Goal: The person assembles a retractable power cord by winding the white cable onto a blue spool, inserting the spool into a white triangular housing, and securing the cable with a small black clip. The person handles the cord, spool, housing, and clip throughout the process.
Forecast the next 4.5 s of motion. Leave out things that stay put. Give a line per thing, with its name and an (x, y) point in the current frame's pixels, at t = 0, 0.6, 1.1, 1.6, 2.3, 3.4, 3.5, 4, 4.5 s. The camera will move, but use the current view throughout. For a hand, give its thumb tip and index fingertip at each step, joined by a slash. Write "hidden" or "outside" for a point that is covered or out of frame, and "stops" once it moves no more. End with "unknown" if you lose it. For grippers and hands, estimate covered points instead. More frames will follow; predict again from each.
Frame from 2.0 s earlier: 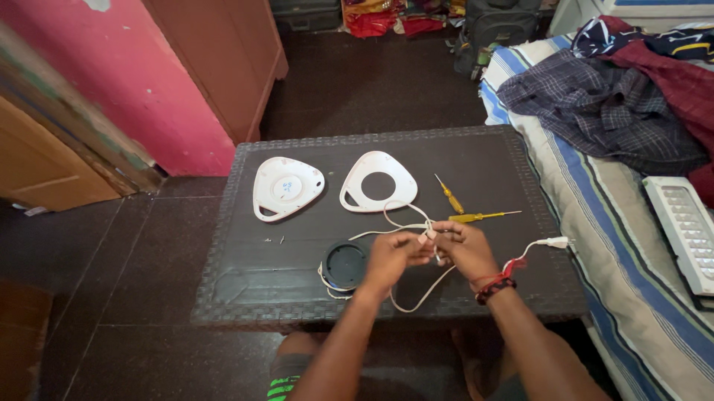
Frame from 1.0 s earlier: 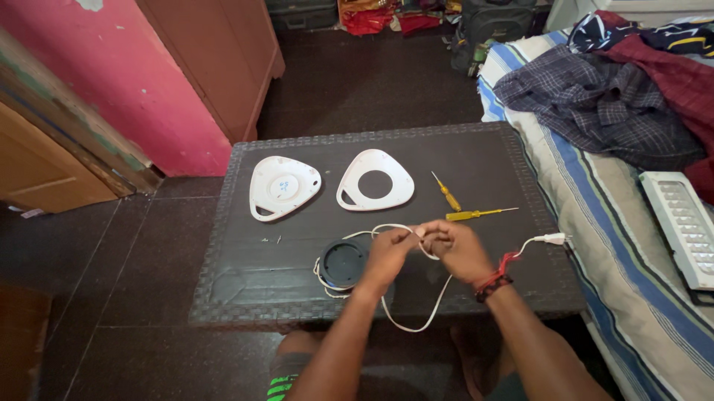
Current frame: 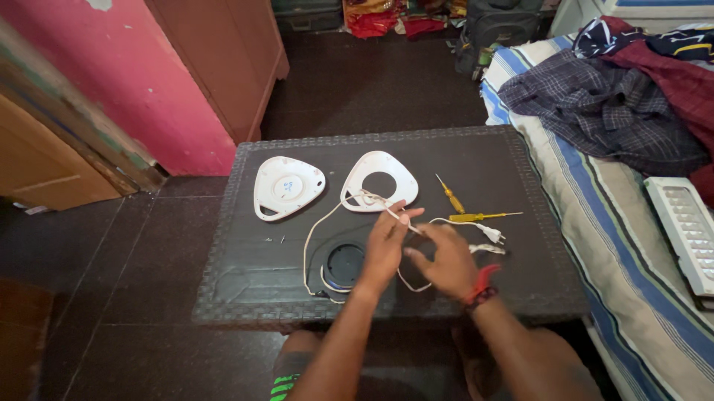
white power cord with plug: (399, 221) (432, 206) (425, 228) (421, 211) (417, 223) (416, 227) (417, 226) (422, 233) (431, 226)
left hand: (405, 219)/(417, 211) (385, 228)/(367, 208) (406, 220)/(397, 220) (385, 211)/(379, 196) (388, 222)/(385, 211) (396, 222)/(387, 212) (396, 220)/(387, 211) (396, 224)/(391, 210) (406, 223)/(400, 206)
right hand: (414, 243)/(417, 227) (501, 200)/(491, 206) (466, 228)/(468, 239) (483, 240)/(497, 241) (448, 232)/(440, 222) (429, 235)/(420, 222) (427, 231)/(428, 224) (438, 227)/(433, 227) (453, 218)/(446, 220)

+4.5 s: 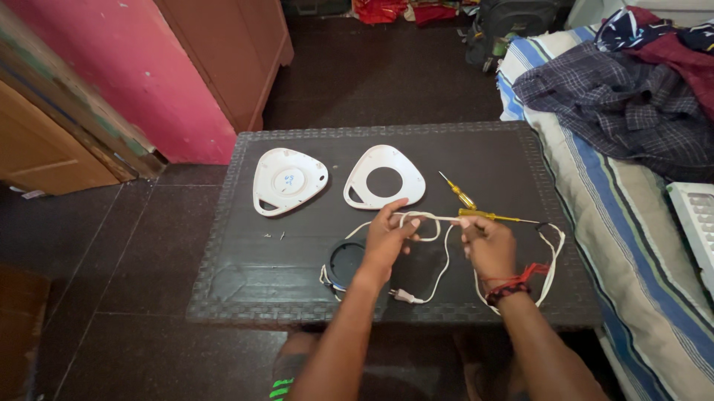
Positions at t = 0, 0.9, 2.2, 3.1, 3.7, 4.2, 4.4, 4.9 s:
white power cord with plug: (441, 227) (436, 233) (405, 245) (444, 249) (434, 260) (427, 245) (415, 244) (415, 243)
left hand: (415, 224)/(409, 205) (412, 238)/(415, 228) (390, 228)/(399, 226) (376, 221)/(379, 214) (432, 261)/(431, 248) (427, 243)/(428, 241) (407, 221)/(408, 223) (414, 226)/(416, 227)
right hand: (464, 221)/(456, 222) (436, 233)/(433, 228) (412, 252)/(413, 216) (543, 197)/(537, 227) (503, 212)/(490, 230) (431, 246)/(436, 219) (428, 249)/(427, 239) (416, 239)/(415, 236)

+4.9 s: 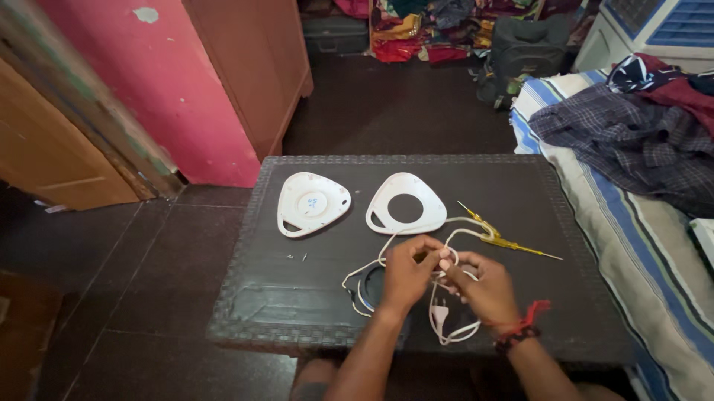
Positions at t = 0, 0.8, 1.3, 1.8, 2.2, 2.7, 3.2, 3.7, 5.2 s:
white power cord with plug: (445, 267) (440, 259) (450, 271) (458, 282) (467, 256) (454, 261) (452, 261) (441, 255) (429, 261)
left hand: (445, 250)/(446, 251) (438, 242)/(442, 240) (452, 255)/(451, 247) (435, 277)/(439, 278) (397, 249)/(409, 247) (418, 262)/(427, 267) (429, 253)/(437, 262) (381, 229)/(386, 241) (406, 260)/(398, 264)
right hand: (446, 263)/(443, 260) (445, 265)/(443, 254) (480, 240)/(472, 239) (570, 228)/(579, 229) (637, 244)/(639, 235) (491, 248)/(486, 244) (451, 277)/(456, 274) (473, 268)/(470, 267) (431, 274)/(429, 276)

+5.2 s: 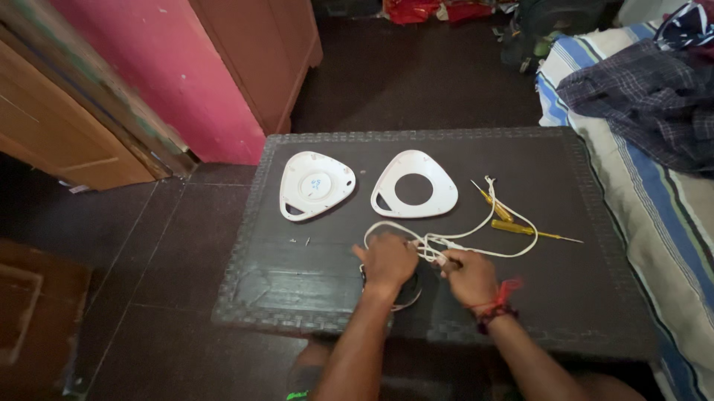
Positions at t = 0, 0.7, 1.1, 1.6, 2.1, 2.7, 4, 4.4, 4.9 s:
white power cord with plug: (437, 244) (436, 237) (437, 240) (449, 223) (462, 230) (458, 244) (482, 218) (474, 237) (447, 249)
left hand: (413, 243)/(404, 246) (421, 250)/(416, 243) (427, 259)/(429, 253) (390, 211)/(373, 204) (453, 250)/(448, 234) (433, 244)/(431, 246) (411, 219)/(411, 218) (356, 212)/(360, 211) (359, 209)/(331, 200)
right hand: (439, 258)/(437, 260) (446, 251)/(451, 238) (430, 249)/(427, 251) (503, 218)/(485, 229) (501, 216)/(479, 230) (494, 222)/(482, 248) (594, 220)/(591, 224) (628, 233)/(621, 250) (508, 247)/(500, 271)

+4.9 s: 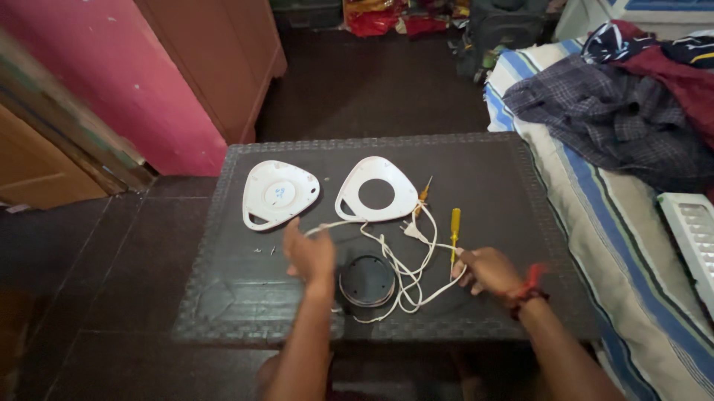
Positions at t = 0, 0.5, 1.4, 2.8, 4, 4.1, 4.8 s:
white power cord with plug: (407, 256) (412, 273) (423, 266) (412, 281) (415, 293) (415, 295) (416, 282)
round blue and black spool: (367, 281) (367, 286) (363, 291) (375, 251) (378, 245) (378, 245) (364, 284)
left hand: (321, 222)/(293, 214) (389, 292)/(380, 262) (379, 278)/(370, 256) (385, 252)/(378, 230) (366, 231)/(367, 227) (362, 231)/(365, 227) (373, 267)/(382, 249)
right hand: (463, 252)/(457, 274) (494, 235)/(487, 241) (397, 286)/(396, 255) (393, 264)/(406, 222) (397, 250)/(398, 223) (387, 259)/(395, 226) (379, 261)/(376, 230)

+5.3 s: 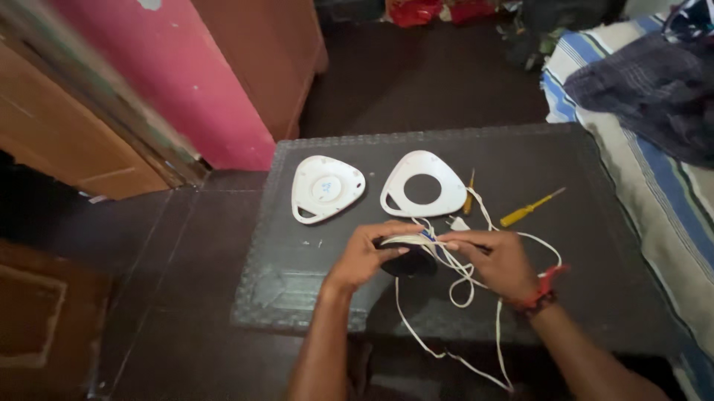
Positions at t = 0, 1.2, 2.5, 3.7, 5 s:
white power cord with plug: (463, 273) (477, 267) (466, 265) (487, 250) (491, 243)
round blue and black spool: (406, 252) (427, 252) (419, 241) (416, 234) (437, 252)
left hand: (406, 257)/(420, 231) (441, 241)/(435, 205) (408, 214)/(415, 208) (384, 221)/(401, 214) (435, 229)/(421, 218)
right hand: (452, 247)/(443, 239) (449, 246)/(439, 229) (450, 233)/(445, 219) (423, 250)/(441, 212) (453, 242)/(449, 224)

